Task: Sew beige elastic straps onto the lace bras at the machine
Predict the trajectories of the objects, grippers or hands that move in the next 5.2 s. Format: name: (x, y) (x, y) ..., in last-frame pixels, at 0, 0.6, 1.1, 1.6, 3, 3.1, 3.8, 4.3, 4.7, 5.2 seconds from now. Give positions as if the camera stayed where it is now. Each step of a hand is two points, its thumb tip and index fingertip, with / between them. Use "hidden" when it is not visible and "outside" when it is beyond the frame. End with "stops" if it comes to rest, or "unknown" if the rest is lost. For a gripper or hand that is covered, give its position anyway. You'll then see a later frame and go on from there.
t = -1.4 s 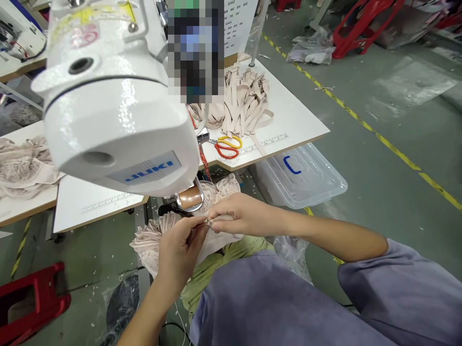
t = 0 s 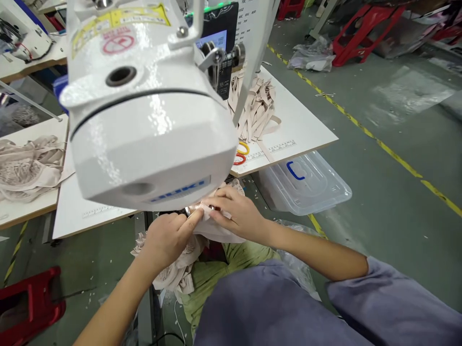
beige lace bra: (213, 229) (223, 218) (227, 215) (225, 216) (211, 263) (214, 262) (225, 257) (242, 246) (229, 255) (217, 246)
red and yellow scissors: (240, 152) (240, 152) (240, 152) (240, 152) (240, 152) (240, 152) (240, 152) (234, 147) (259, 196) (230, 247)
left hand: (182, 223)/(199, 213) (197, 218)/(199, 206) (196, 218)/(197, 204) (194, 220)/(196, 208) (181, 245)/(180, 247) (191, 241)/(194, 246) (203, 235)/(208, 240) (203, 233)/(203, 247) (199, 235)/(206, 240) (203, 238)/(212, 242)
right hand: (212, 213)/(204, 202) (210, 196)/(197, 191) (208, 193)/(194, 186) (207, 195)/(194, 186) (194, 236)/(195, 236) (199, 241)/(197, 240) (208, 240)/(201, 237) (236, 149)/(233, 145) (258, 197)/(256, 188) (233, 251)/(224, 236)

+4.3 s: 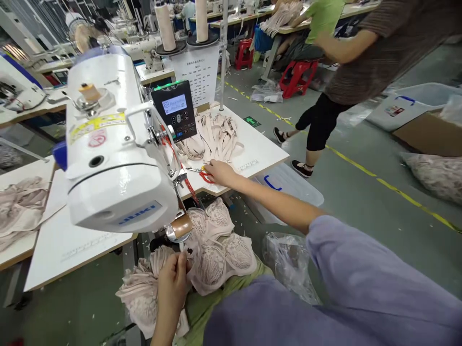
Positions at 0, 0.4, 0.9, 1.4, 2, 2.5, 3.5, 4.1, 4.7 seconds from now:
beige lace bra: (220, 261) (208, 271) (197, 265) (199, 258) (199, 257) (218, 242) (201, 230) stops
red and yellow scissors: (204, 173) (232, 208) (210, 257) (221, 262) (221, 257) (217, 225) (212, 173) stops
left hand: (184, 253)/(186, 269) (179, 256)/(187, 260) (183, 259)/(192, 261) (184, 252)/(188, 261) (178, 251)/(184, 259) (181, 255)/(185, 251) (182, 242)/(182, 230) (178, 238)/(177, 226) (178, 239)/(176, 227)
right hand: (209, 173)/(207, 170) (230, 213)/(229, 205) (214, 267)/(205, 254) (224, 272)/(214, 255) (222, 260)/(214, 249) unknown

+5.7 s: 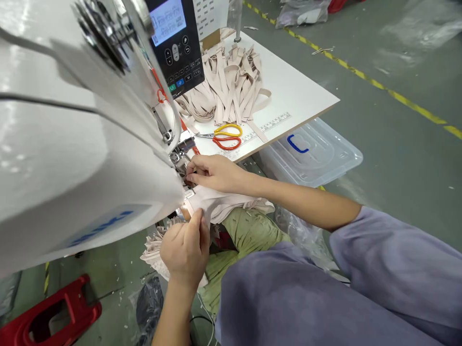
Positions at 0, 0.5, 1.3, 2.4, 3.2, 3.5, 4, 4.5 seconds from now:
beige lace bra: (220, 205) (217, 206) (233, 255) (231, 234) (254, 264) (234, 259) (236, 266) (239, 245)
beige elastic strap: hidden hidden hidden hidden (243, 87) (246, 174) (218, 227) (212, 202)
left hand: (200, 221)/(201, 211) (191, 226)/(190, 214) (211, 251)/(216, 250) unknown
right hand: (189, 178)/(190, 177) (194, 177)/(195, 178) (248, 275)/(243, 275) (285, 233)/(295, 229) (233, 84)/(237, 92) (239, 168)/(230, 172) (213, 246)/(211, 249) (205, 210)/(201, 217)

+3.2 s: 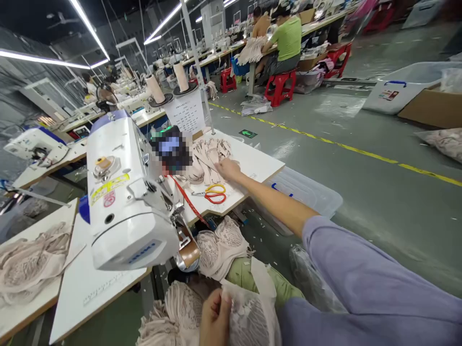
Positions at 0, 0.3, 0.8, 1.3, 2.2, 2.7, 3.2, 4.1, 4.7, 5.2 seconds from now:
beige lace bra: (249, 312) (229, 304) (228, 307) (228, 285) (216, 288) (212, 279) (212, 274) (258, 338) (258, 340) (246, 311)
beige elastic strap: (220, 165) (227, 223) (212, 270) (205, 248) (194, 255) (195, 255) (212, 264) (241, 279) (234, 266) (219, 262)
left hand: (229, 290)/(234, 305) (205, 282)/(214, 284) (206, 291)/(215, 301) (204, 285)/(208, 269) (195, 274)/(198, 259) (190, 262)/(193, 251) (191, 260)/(192, 249) (242, 317)/(233, 345) (237, 307)/(236, 333) (225, 285)/(230, 285)
right hand: (214, 165)/(218, 168) (220, 220)/(217, 223) (206, 283)/(207, 293) (198, 252)/(198, 262) (186, 232)/(183, 232) (185, 231)/(183, 232) (183, 231)/(183, 229) (235, 235)/(237, 238) (246, 223)/(244, 226) (218, 253)/(222, 261)

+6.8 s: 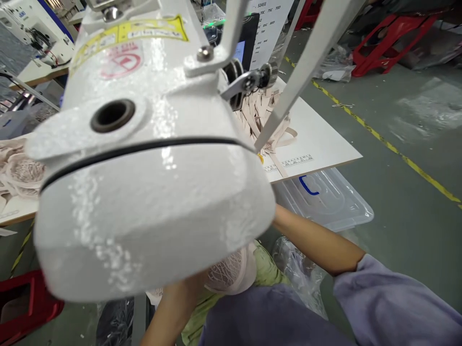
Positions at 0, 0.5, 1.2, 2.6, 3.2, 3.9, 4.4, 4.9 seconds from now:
beige lace bra: (231, 269) (235, 260) (235, 251) (239, 241) (239, 236) (229, 243) (224, 245) (222, 241)
left hand: (210, 227)/(214, 220) (212, 225)/(213, 221) (208, 234)/(211, 229) (231, 245)/(215, 222) (225, 239)/(219, 217) (199, 240)/(188, 224) unknown

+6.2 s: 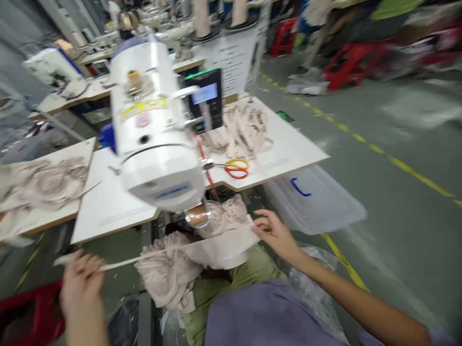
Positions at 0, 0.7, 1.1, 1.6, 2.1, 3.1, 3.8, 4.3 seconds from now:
beige lace bra: (220, 248) (227, 256) (216, 251) (207, 254) (205, 253) (204, 247) (203, 242) (207, 243)
beige elastic strap: (119, 263) (206, 250) (207, 246) (208, 240) (216, 250) (218, 246) (215, 241) (221, 240)
left hand: (94, 244)/(98, 256) (213, 252)/(210, 260) (230, 272)/(225, 264) (209, 250)/(212, 247) (215, 255)/(218, 260) (216, 251)/(216, 241) (213, 245)/(215, 243) (219, 248)/(221, 240)
right hand: (254, 228)/(252, 220) (211, 249)/(213, 249) (218, 229)/(221, 234) (215, 254)/(216, 254) (226, 251)/(227, 250) (222, 248)/(224, 252) (224, 243)/(220, 244) (226, 245)/(229, 241)

